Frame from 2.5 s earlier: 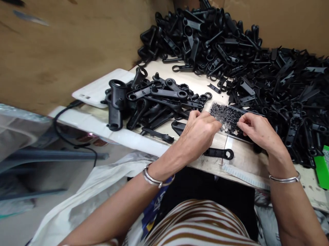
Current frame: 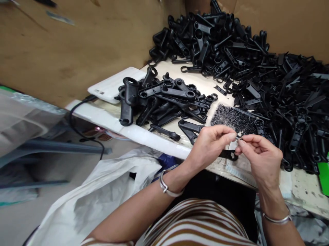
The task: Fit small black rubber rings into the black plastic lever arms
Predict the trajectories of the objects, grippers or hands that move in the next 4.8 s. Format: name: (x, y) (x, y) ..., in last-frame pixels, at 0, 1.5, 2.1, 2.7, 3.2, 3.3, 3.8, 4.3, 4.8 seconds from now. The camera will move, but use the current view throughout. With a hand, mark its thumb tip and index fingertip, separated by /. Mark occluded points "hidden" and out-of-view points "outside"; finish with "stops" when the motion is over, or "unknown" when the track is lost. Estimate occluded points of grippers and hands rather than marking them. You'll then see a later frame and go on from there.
small black rubber ring: (238, 139) (244, 144) (242, 147) (241, 152) (240, 154) (240, 154) (238, 153) (241, 153) (247, 159)
left hand: (236, 134)/(237, 137) (241, 148)/(243, 145) (241, 152)/(243, 146) (236, 152)/(242, 148) (236, 151)/(242, 152) (236, 151)/(243, 152) (234, 153)/(241, 152) (235, 156)/(243, 152) (223, 155)/(227, 154)
right hand: (238, 141)/(241, 139) (246, 151)/(245, 145) (243, 153)/(243, 147) (241, 153)/(240, 154) (242, 158)/(236, 152) (242, 158)/(236, 151) (241, 157)/(234, 155) (245, 155)/(237, 160) (250, 161)/(247, 163)

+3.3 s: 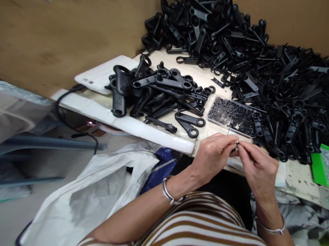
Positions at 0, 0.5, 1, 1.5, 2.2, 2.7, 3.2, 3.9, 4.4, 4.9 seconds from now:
black plastic lever arm: hidden hidden hidden (228, 146) (233, 150) (231, 149) (229, 150) (230, 150) (230, 150) (234, 151)
small black rubber ring: (237, 145) (236, 144) (238, 144) (244, 150) (240, 154) (237, 147) hidden hidden hidden hidden
left hand: (234, 142)/(240, 143) (231, 145)/(238, 143) (232, 147)/(241, 143) (220, 147)/(224, 145) (227, 152)/(230, 151) (227, 152)/(233, 148) (225, 151)/(230, 147) (225, 152)/(230, 147) (226, 152)/(231, 147) (228, 147)/(232, 151)
right hand: (240, 149)/(234, 142) (239, 148)/(231, 146) (242, 146)/(234, 152) (247, 152)/(244, 154) (243, 156)/(241, 159) (239, 149)/(237, 150) (236, 150)/(234, 149) (238, 155)/(235, 156) (242, 155)/(240, 156) (242, 157)/(239, 160)

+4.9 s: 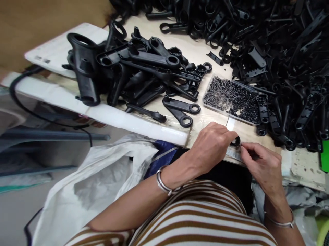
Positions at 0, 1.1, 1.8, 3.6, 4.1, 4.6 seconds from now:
black plastic lever arm: (235, 141) (230, 140) (230, 140) (264, 151) hidden hidden
black plastic lever arm: (178, 114) (178, 114) (178, 114) (178, 114) (178, 114) (187, 117)
left hand: (228, 137)/(232, 140) (227, 143)/(231, 139) (227, 144)/(231, 139) (208, 140)/(217, 134) (181, 111)/(190, 112) (189, 103)/(187, 111)
right hand: (244, 147)/(240, 150) (236, 146)/(234, 147) (236, 145)/(232, 145) (276, 151)/(278, 127) unknown

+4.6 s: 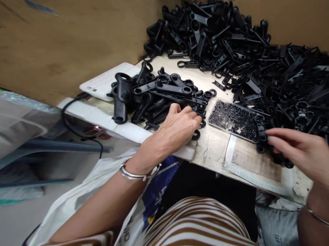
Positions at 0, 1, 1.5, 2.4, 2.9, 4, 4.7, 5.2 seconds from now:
black plastic lever arm: (194, 134) (223, 149) (223, 151) (223, 151) (223, 151) (223, 151) hidden hidden
left hand: (196, 122)/(194, 129) (215, 146)/(220, 152) (230, 131)/(235, 135) (215, 141)/(218, 142) (224, 143)/(229, 143) (234, 140)/(240, 140) (232, 148)/(238, 143) (233, 149)/(239, 146)
right hand: (271, 137)/(265, 131) (245, 131)/(243, 136) (244, 131)/(240, 132) (248, 129)/(247, 133) (225, 144)/(226, 149) (237, 141)/(237, 145) (242, 152)/(241, 148) (238, 152)/(238, 148)

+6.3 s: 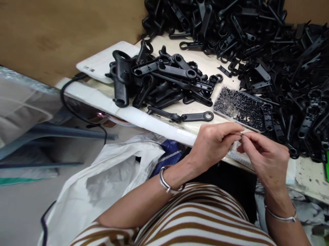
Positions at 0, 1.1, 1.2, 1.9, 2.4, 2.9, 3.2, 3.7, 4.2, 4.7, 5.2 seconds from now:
black plastic lever arm: hidden (227, 144) (226, 144) (229, 145) (229, 145) (230, 148) stops
small black rubber ring: (241, 135) (245, 146) (244, 147) (237, 147) hidden hidden hidden hidden hidden hidden hidden
left hand: (238, 135)/(245, 134) (222, 150)/(226, 153) (221, 149)/(227, 151) (224, 148)/(229, 148) (223, 148)/(228, 148) (222, 149)/(229, 149) (222, 149)/(229, 150) (226, 151)/(231, 151) stops
right hand: (243, 138)/(239, 138) (247, 149)/(245, 150) (246, 150)/(244, 151) (240, 151)/(237, 153) (235, 151)/(232, 154) (238, 154)/(242, 162) (241, 158)/(245, 166) (245, 154)/(244, 160) (245, 158)/(243, 159) (241, 155)/(239, 158) (237, 156)/(237, 159)

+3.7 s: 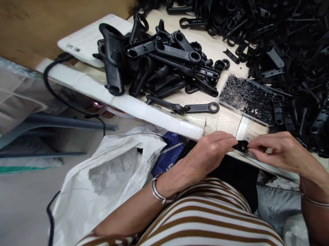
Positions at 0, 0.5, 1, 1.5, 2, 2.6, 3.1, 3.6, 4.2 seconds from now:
black plastic lever arm: (240, 145) (241, 144) (241, 143) (240, 143) (240, 143) (239, 142) (239, 143) (239, 143) (248, 148)
left hand: (233, 145)/(238, 145) (234, 145)/(239, 145) (234, 146)/(239, 145) (234, 146)/(239, 145) (234, 147)/(239, 146) (234, 148)/(238, 149) (232, 147)/(237, 152) (228, 145)/(239, 151) (238, 156)/(251, 158)
right hand: (253, 149)/(251, 155) (253, 152)/(250, 154) (248, 149)/(246, 153) (245, 150)/(243, 154) (244, 150)/(241, 155) (247, 149)/(247, 161) (244, 148)/(241, 154) (258, 151)/(256, 143) (252, 152)/(248, 139)

